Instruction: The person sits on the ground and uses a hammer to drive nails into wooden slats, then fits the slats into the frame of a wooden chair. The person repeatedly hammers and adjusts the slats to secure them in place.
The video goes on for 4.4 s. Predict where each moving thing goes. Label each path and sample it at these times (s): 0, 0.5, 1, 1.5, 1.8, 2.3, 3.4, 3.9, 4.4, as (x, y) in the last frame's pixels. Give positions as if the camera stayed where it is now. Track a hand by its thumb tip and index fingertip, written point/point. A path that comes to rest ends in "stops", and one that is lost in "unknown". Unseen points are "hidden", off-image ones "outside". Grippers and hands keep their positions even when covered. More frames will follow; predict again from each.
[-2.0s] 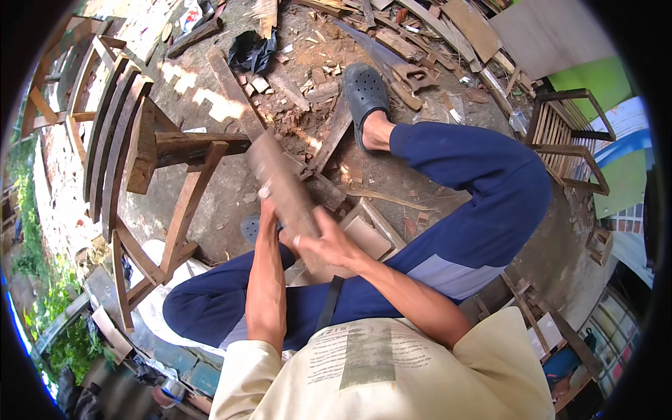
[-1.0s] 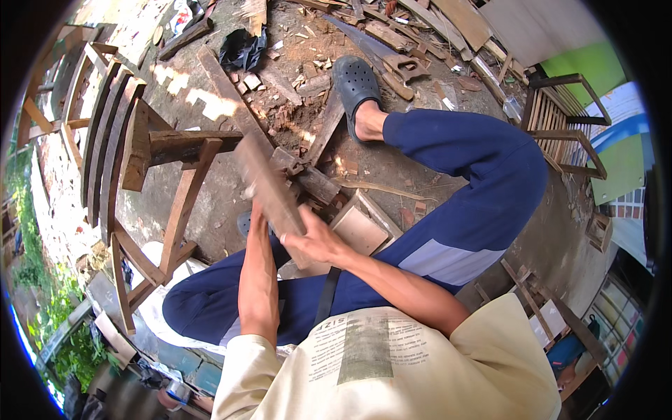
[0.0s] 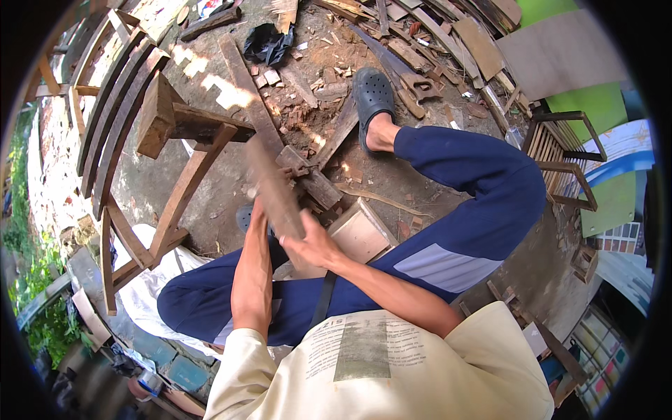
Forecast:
claw hammer with wooden handle: (258, 189) (255, 194) (253, 180) (275, 174) (277, 173) (284, 177) (325, 188) (303, 208) (377, 162)
thick light-brown wooden block: (277, 194) (371, 140) (371, 187) stops
long thin nail: hidden hidden (294, 141) (344, 157) (345, 159) (350, 169) hidden hidden hidden
left hand: (283, 183)/(283, 180) (263, 187)/(259, 184) (253, 174)/(252, 168) (283, 169)/(283, 165) (283, 166)/(283, 161) (286, 166)/(290, 166) (327, 195)/(315, 188) (292, 208)/(278, 197) (304, 184)/(299, 185)
right hand: (282, 239)/(292, 213) (361, 164)/(374, 156) (385, 201)/(392, 190) (363, 158)/(362, 142) (360, 159)/(359, 155) (368, 150)/(371, 145) (306, 169)/(333, 193) (305, 201)/(315, 198) (364, 158)/(374, 161)

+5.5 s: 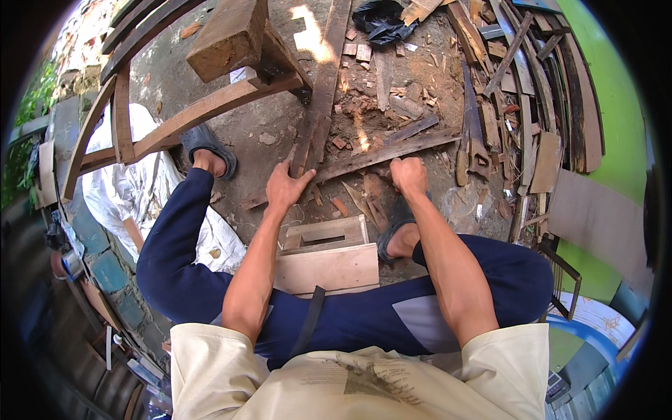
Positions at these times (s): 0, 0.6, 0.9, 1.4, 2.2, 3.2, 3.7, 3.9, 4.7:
claw hammer with wooden handle: (401, 173) (401, 175) (398, 174) (399, 184) (451, 198) (496, 191) (486, 216) (497, 205) (389, 189)
long dark wooden slat: (352, 165) (353, 163) (358, 159) (341, 158) (294, 181) (330, 109) (347, 158) (319, 151) (250, 157)
short dark wooden plank: (301, 147) (280, 146) stops
left hand: (312, 172)/(288, 160) (261, 171)/(235, 179) (259, 176)/(272, 184) (260, 173)/(266, 165) (220, 202)/(228, 162) (445, 22)/(412, 63) (425, 124)/(396, 117) (372, 99)/(364, 93) (260, 75)/(296, 90)
right hand: (398, 160)/(403, 167) (399, 162)/(403, 170) (401, 169)/(405, 175) (402, 194)/(406, 185) (462, 215)/(473, 187) (519, 188)/(522, 181) (508, 214)/(510, 206) (520, 203)/(518, 197) (396, 186)/(391, 196)

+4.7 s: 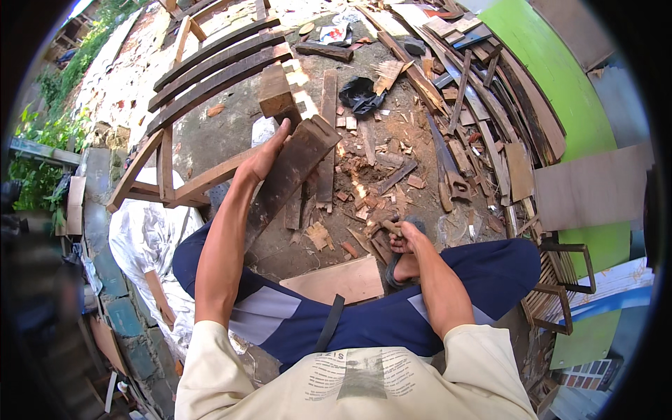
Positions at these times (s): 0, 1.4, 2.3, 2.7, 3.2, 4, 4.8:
claw hammer with wooden handle: (388, 226) (391, 127) (386, 177) (383, 209) (392, 77) (381, 105) (410, 169)
long dark wooden slat: (281, 181) (299, 199) (295, 205) (252, 172) (292, 177) (299, 182) (302, 204)
left hand: (292, 121)/(309, 139) (335, 190)/(334, 170) (315, 200)/(321, 184) (254, 134)/(279, 131) (317, 148)/(325, 149) (318, 150)/(329, 151) (350, 205)/(326, 164)
right hand: (393, 222)/(391, 231) (410, 157)/(418, 130) (393, 208)/(404, 182) (379, 230)/(386, 220) (408, 107)/(416, 96) (402, 134)/(417, 111) (410, 185)/(414, 188)

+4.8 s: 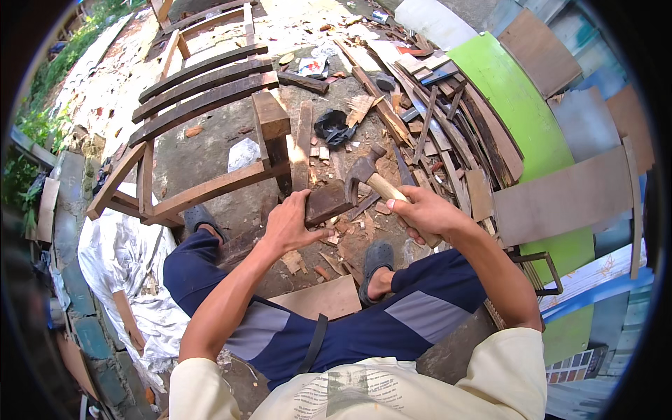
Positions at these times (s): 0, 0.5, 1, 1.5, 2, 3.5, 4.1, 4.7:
claw hammer with wooden handle: (386, 191) (392, 215) (377, 227) (378, 233) (376, 220) (375, 247) (366, 237) (427, 210)
long dark wooden slat: (284, 226) (296, 241) (290, 250) (293, 251) (285, 246) (283, 261) (283, 250) (272, 246)
left hand: (329, 227)/(306, 189) (340, 239)/(330, 218) (315, 267)/(318, 234) (322, 276)/(317, 236) (319, 248)/(316, 226) (330, 253)/(315, 243) (327, 242)/(308, 232) (318, 244)/(296, 218)
right hand: (387, 205)/(389, 208) (392, 217)/(393, 219) (377, 226)/(379, 230) (370, 230)/(373, 234) (368, 217)/(370, 221) (368, 248)/(370, 250) (356, 243)/(359, 239) (416, 223)/(417, 215)

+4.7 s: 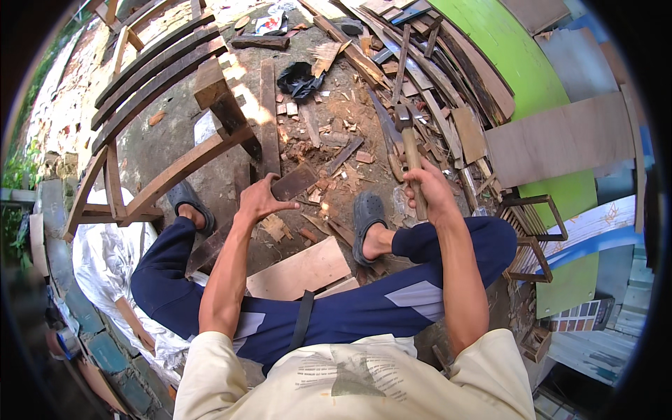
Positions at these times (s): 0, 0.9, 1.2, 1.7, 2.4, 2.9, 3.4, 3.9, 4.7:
claw hammer with wooden handle: (412, 155) (364, 193) (373, 188) (409, 139) (343, 195) (363, 160) (383, 171) (394, 153) (359, 206)
long dark wooden slat: (248, 217) (241, 229) (242, 221) (236, 217) (236, 217) (240, 216) (247, 220) (249, 224) (238, 215)
left hand: (296, 207)/(271, 183) (287, 212)/(262, 206) (284, 202)/(258, 196) (275, 199)/(248, 189) (268, 204)/(242, 194) (275, 205)/(248, 192) (285, 212)/(261, 196) (287, 213)/(264, 197) (281, 197)/(258, 188)
right hand: (400, 171)/(400, 161) (354, 208)/(363, 216) (352, 209)/(360, 216) (369, 157)/(374, 177) (343, 219)/(352, 225) (344, 185)/(354, 196) (355, 206)/(367, 214) (363, 183)/(371, 194) (362, 224)/(379, 222)

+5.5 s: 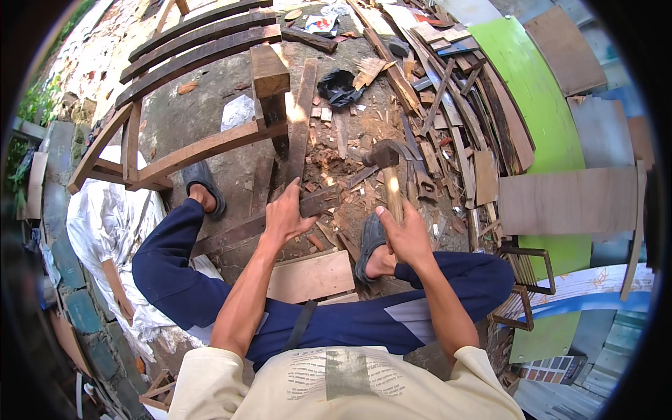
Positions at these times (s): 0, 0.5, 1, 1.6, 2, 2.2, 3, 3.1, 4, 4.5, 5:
claw hammer with wooden handle: (392, 187) (405, 195) (389, 199) (395, 227) (396, 214) (358, 217) (389, 202) (417, 198) (380, 208) (360, 201) (359, 144)
long dark wooden slat: (268, 220) (267, 222) (263, 227) (268, 222) (261, 224) (262, 223) (263, 235) (257, 232) (252, 207) (260, 211) (262, 209)
left hand: (312, 218)/(298, 196) (313, 218)/(302, 191) (309, 220)/(302, 199) (309, 220)/(307, 191) (301, 218)/(296, 192) (301, 215)/(294, 190) (302, 229)/(298, 201) (300, 227)/(296, 199) (299, 181)/(284, 168) (304, 186)/(292, 177) (298, 195)/(290, 181)
right hand: (379, 211)/(388, 214) (381, 215)/(389, 218) (373, 222)/(380, 225) (372, 230)/(376, 230) (374, 223)/(380, 225) (363, 234)/(370, 230) (370, 226)/(375, 236) (382, 215)/(383, 228) (365, 222)/(372, 232) (350, 214)/(353, 223) (343, 155)/(345, 164)

